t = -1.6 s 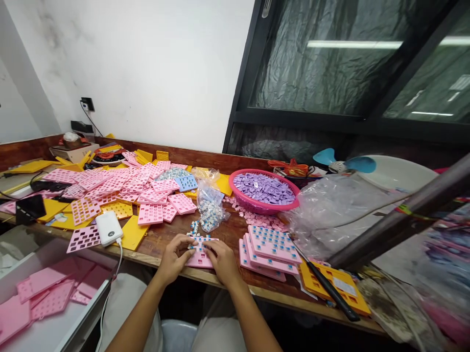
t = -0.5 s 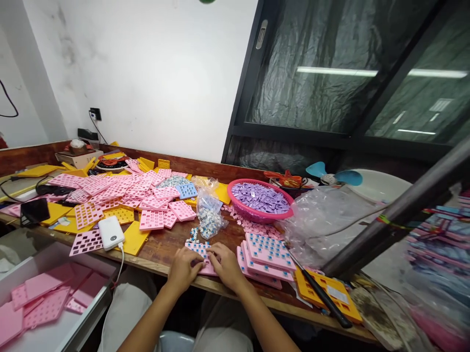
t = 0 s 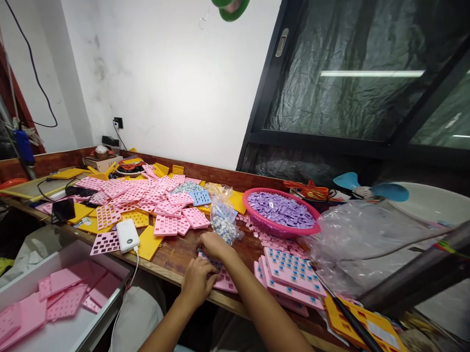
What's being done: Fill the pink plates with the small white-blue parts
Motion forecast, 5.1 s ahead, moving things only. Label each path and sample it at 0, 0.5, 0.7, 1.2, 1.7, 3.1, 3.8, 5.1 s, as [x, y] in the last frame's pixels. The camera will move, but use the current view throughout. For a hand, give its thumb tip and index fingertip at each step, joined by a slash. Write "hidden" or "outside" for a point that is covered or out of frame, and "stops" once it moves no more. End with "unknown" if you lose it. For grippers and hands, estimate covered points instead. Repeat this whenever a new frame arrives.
left hand: [219, 275]/[220, 275] [217, 272]/[218, 274] [200, 244]/[204, 243] [203, 247]/[205, 248] [205, 280]/[216, 273] [206, 280]/[210, 281] [211, 250]/[213, 251] [219, 282]/[226, 280]
right hand: [204, 248]/[198, 249] [223, 256]/[223, 257] [231, 277]/[230, 278] [234, 275]/[229, 277] [229, 281]/[225, 278] [221, 255]/[221, 257] [224, 256]/[224, 253] [234, 278]/[229, 279]

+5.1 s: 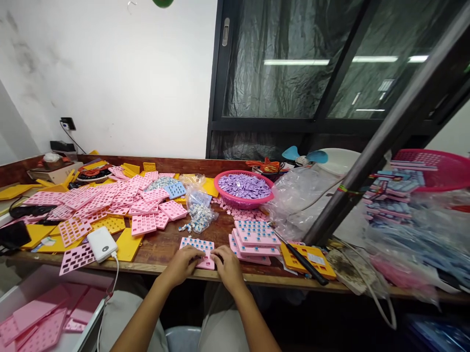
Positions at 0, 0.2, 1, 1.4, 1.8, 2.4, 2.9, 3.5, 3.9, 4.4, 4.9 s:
left hand: [200, 260]/[206, 257] [199, 259]/[206, 258] [203, 262]/[199, 261] [197, 258]/[203, 258] [196, 258]/[201, 257] [196, 257]/[202, 258] [198, 262]/[201, 263] [175, 234]/[180, 232] [182, 229]/[184, 230] [192, 257]/[195, 245] [192, 257]/[194, 245]
right hand: [213, 254]/[209, 255] [211, 259]/[207, 256] [189, 229]/[189, 229] [194, 229]/[191, 229] [205, 257]/[201, 256] [203, 256]/[200, 258] [202, 257]/[198, 258] [196, 236]/[190, 236] [206, 263]/[203, 261] stops

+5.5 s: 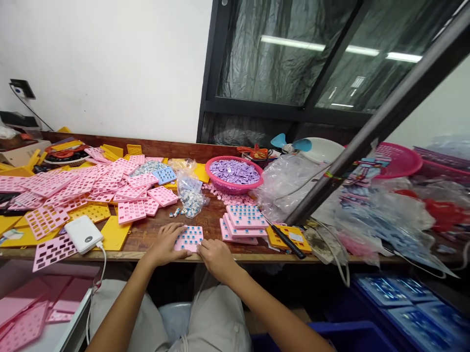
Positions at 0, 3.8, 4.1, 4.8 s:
stack of filled pink plates: [244, 222] outside outside outside
right hand: [199, 252]/[199, 252] outside outside outside

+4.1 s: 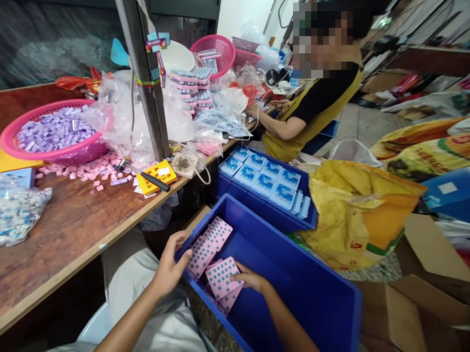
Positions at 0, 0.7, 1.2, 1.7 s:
left hand: [189, 250]/[188, 233] [173, 251]/[171, 238] [170, 250]/[168, 239] [167, 249]/[166, 240]
right hand: [232, 279]/[228, 261] [237, 266]/[232, 270] [222, 266]/[217, 272] [233, 273]/[229, 269]

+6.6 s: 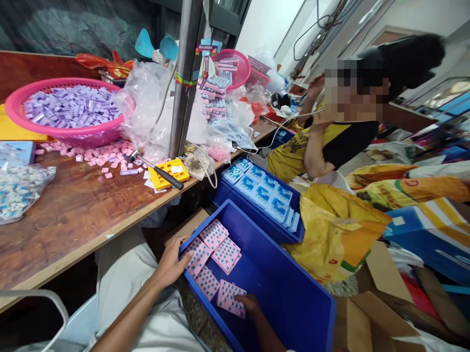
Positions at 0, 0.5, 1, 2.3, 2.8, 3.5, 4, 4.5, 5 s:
stack of filled pink plates: hidden [219, 293] [211, 282] [228, 252] hidden hidden hidden hidden hidden
left hand: [191, 251]/[189, 236] [191, 252]/[189, 238] [190, 252]/[189, 239] [186, 248]/[189, 241] [179, 257]/[177, 237] outside outside [74, 231]/[55, 213] outside

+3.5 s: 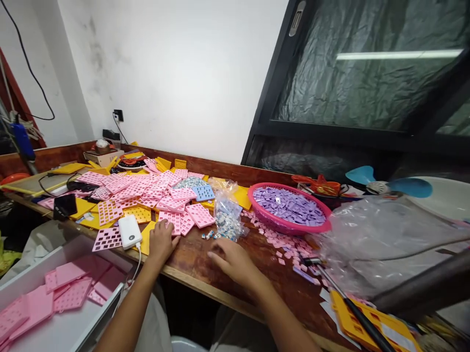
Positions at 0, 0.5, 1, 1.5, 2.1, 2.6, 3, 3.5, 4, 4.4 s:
empty pink plate with square holes: [169, 223] [187, 242] [238, 263] stops
left hand: [178, 234]/[175, 228] [192, 254]/[199, 245] [262, 296]/[256, 269] [216, 243]/[223, 236] [215, 247]/[219, 243] [209, 245]/[214, 245] [218, 245]/[226, 245] [221, 258]/[222, 256] [224, 258]/[225, 260] [224, 257]/[225, 260]
right hand: [214, 258]/[213, 254] [205, 225]/[204, 214] [243, 235]/[241, 233] [245, 234]/[243, 234] [249, 229]/[250, 226] [236, 244]/[234, 242] [234, 242]/[233, 250] [230, 253]/[226, 251] [231, 256]/[226, 255] [231, 260]/[224, 250]

